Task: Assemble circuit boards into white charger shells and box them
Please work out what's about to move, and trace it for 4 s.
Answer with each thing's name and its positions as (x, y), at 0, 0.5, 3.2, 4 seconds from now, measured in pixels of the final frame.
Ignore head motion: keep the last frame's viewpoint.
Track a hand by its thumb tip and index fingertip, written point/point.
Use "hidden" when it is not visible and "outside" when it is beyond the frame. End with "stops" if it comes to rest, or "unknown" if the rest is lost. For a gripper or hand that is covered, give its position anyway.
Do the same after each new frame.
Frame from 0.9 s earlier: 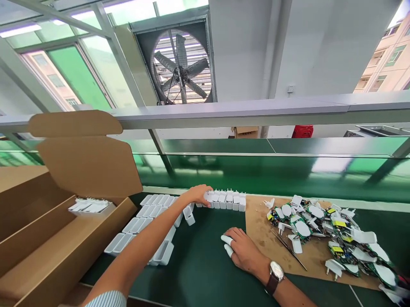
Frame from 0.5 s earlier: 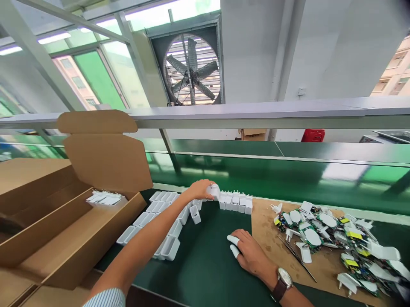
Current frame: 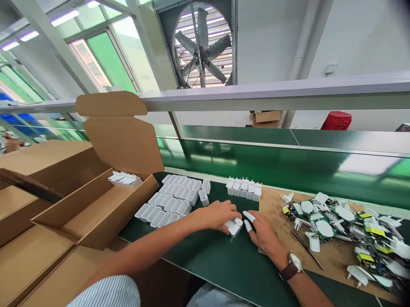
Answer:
bunch of assembled white chargers: (233, 225) (233, 221) hidden (132, 180)
left hand: (227, 234)/(241, 222) (237, 235)/(224, 197) unknown
right hand: (250, 222)/(243, 213) (252, 225)/(242, 216) (252, 222)/(242, 217) (248, 227)/(243, 223)

